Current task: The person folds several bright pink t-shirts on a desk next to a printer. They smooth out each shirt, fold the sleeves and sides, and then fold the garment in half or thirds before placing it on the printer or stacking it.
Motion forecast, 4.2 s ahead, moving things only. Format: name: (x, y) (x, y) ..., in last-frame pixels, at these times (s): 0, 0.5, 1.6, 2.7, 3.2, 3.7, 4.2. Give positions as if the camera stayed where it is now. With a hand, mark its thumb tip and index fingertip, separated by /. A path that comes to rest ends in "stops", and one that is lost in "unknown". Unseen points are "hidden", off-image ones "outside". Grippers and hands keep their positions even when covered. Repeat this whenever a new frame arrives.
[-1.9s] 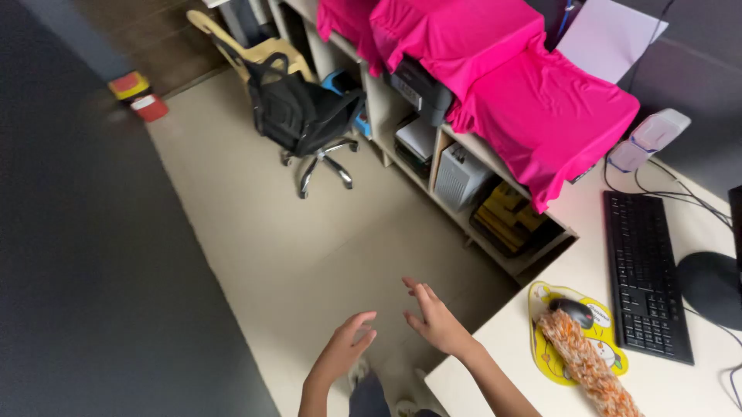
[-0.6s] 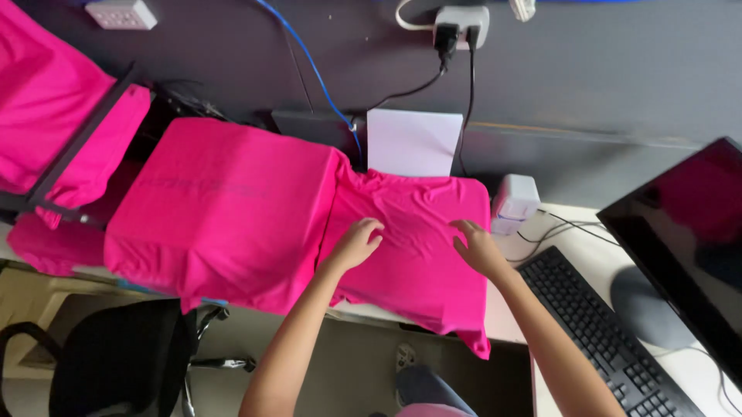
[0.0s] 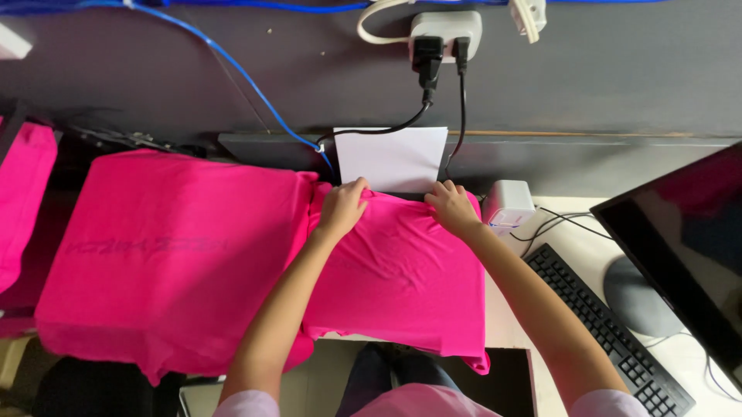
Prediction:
small pink cloth cover: (397, 272) (407, 251) (408, 259) (387, 280) (348, 364) (368, 416) outside
left hand: (366, 198)/(365, 189) (328, 158)/(334, 151) (319, 304)/(314, 294) (366, 320)/(370, 329) (306, 295)/(303, 274) (292, 265)/(287, 262) (291, 246)/(272, 225)
right hand: (433, 208)/(428, 198) (521, 183)/(524, 181) (539, 280)/(538, 269) (329, 244)/(331, 227) (377, 189)/(364, 179) (417, 172)/(413, 154) (442, 170)/(448, 145)

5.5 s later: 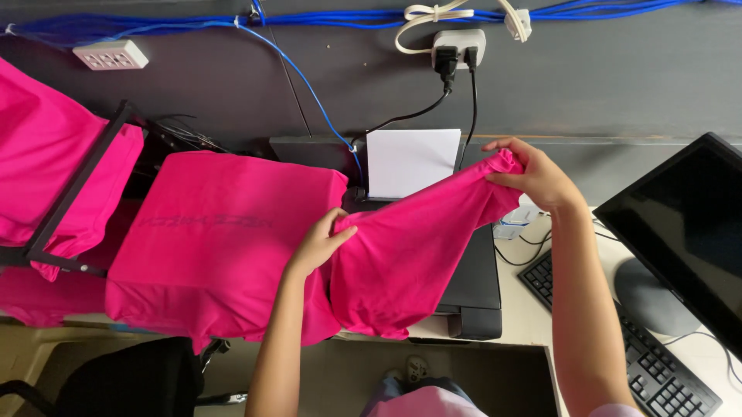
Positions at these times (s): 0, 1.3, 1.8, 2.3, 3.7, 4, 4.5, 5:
small pink cloth cover: (406, 246) (406, 242) (404, 235) (396, 236) (388, 235) (387, 237) (385, 234) (379, 229)
left hand: (354, 225)/(351, 221) (370, 285)/(369, 276) (412, 249)/(413, 236) (413, 244)/(406, 237) (394, 256)/(405, 252) (384, 258)/(382, 251) (391, 299)/(394, 275) (356, 236)/(354, 226)
right hand: (487, 177)/(485, 151) (506, 282)/(502, 272) (469, 257)/(474, 242) (473, 272)/(474, 266) (443, 227)/(433, 211) (429, 235)/(432, 219) (429, 279)/(416, 252) (427, 242)/(425, 236)

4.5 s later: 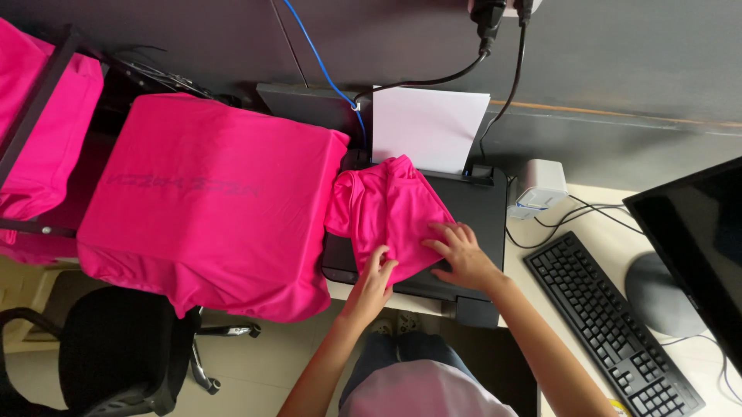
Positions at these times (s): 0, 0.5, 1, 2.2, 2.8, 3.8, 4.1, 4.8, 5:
small pink cloth cover: (392, 215) (386, 217) (414, 235) (433, 241) (433, 222) (440, 242) (424, 224) (428, 217) (431, 224)
left hand: (391, 286)/(398, 262) (358, 223)/(356, 211) (366, 186)/(369, 167) (395, 234)/(392, 225) (403, 187)/(389, 167) (393, 203)/(392, 198) (385, 181)/(384, 173) (424, 208)/(419, 181) (429, 218)/(415, 185)
right hand: (435, 270)/(424, 241) (438, 232)/(437, 224) (485, 175)/(479, 172) (485, 243)/(480, 238) (476, 188)/(483, 179) (480, 215)/(478, 207) (470, 193)/(473, 180) (430, 222)/(441, 189) (441, 233)/(456, 204)

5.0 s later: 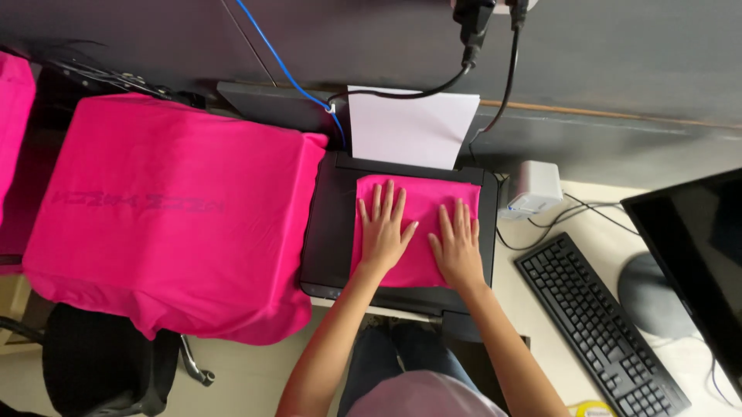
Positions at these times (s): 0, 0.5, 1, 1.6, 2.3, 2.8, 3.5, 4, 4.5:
small pink cloth cover: (417, 229) (416, 230) (414, 229) (415, 234) (425, 262) stops
pink t-shirt with faint lettering: (174, 218) (174, 218) (174, 218) (174, 218) (174, 218) (174, 218) (206, 232) (220, 245) (253, 250)
left hand: (417, 220)/(401, 185) (449, 299)/(444, 248) (438, 290)/(439, 253) (441, 262)/(417, 221) (302, 267)/(293, 249) (191, 322)/(151, 306) (184, 346)/(186, 336) (155, 195)/(152, 185) (202, 149)/(193, 109)
right hand: (430, 235)/(445, 205) (467, 278)/(474, 279) (470, 273)/(479, 262) (435, 217)/(434, 191) (324, 284)/(316, 255) (238, 327)/(221, 315) (229, 347)/(232, 336) (218, 192)/(213, 180) (228, 133)/(232, 116)

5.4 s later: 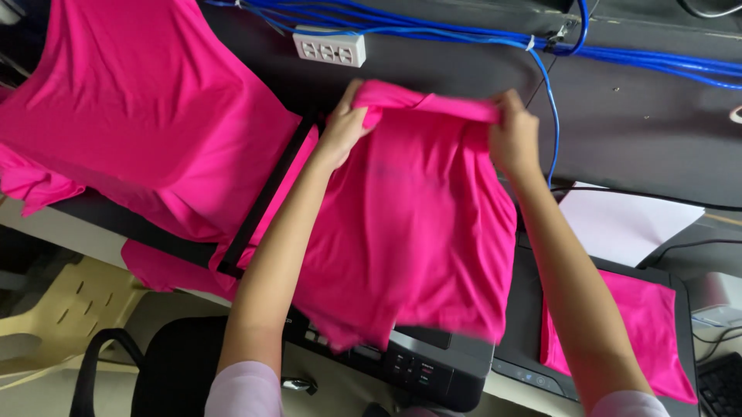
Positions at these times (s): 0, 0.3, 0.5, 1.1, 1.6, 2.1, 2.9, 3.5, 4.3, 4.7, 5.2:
pink t-shirt with faint lettering: (412, 220) (424, 139) (396, 200) (405, 236) (407, 212) (407, 216) (401, 206) (407, 206) (405, 212) (394, 228) (350, 292)
left hand: (366, 97)/(372, 85) (339, 104)/(338, 80) (287, 216)/(282, 197) (321, 228)/(312, 205) (327, 193)/(314, 166) (331, 199)/(324, 195) (323, 190)/(312, 181) (332, 182)/(315, 179) (323, 179)/(326, 172) (310, 187)/(317, 174) (266, 249)/(282, 218)
right hand: (502, 123)/(494, 100) (557, 125)/(569, 115) (521, 241)/(511, 228) (476, 228)/(463, 211) (419, 177)/(423, 154) (353, 182)/(356, 169) (360, 146)/(371, 135) (410, 154)/(414, 149) (416, 168)/(424, 145) (397, 184)/(410, 180) (386, 263)/(378, 268)

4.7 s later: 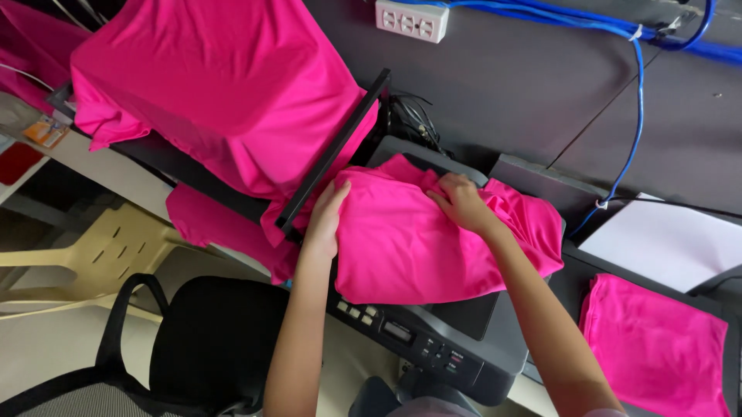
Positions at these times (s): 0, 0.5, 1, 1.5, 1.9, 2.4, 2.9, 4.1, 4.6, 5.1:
pink t-shirt with faint lettering: (423, 237) (372, 299) (295, 353) (291, 372) (304, 396) (326, 391) (335, 375) (422, 291) (439, 299) (421, 297)
left hand: (346, 185)/(352, 173) (302, 246)/(319, 215) (229, 312)/(259, 280) (263, 349)/(278, 308) (276, 367)/(286, 348) (276, 389)/(294, 346) (291, 337)/(317, 322) (386, 167)/(407, 172) (401, 180)/(403, 147) (404, 185)/(406, 169)
right hand: (431, 193)/(443, 190) (411, 273)/(400, 275) (379, 343)/(368, 325) (374, 376)/(380, 374) (397, 371)/(389, 372) (382, 406)/(385, 386) (411, 394)/(400, 387) (532, 203)/(513, 198) (529, 186)/(524, 172) (501, 199)/(499, 181)

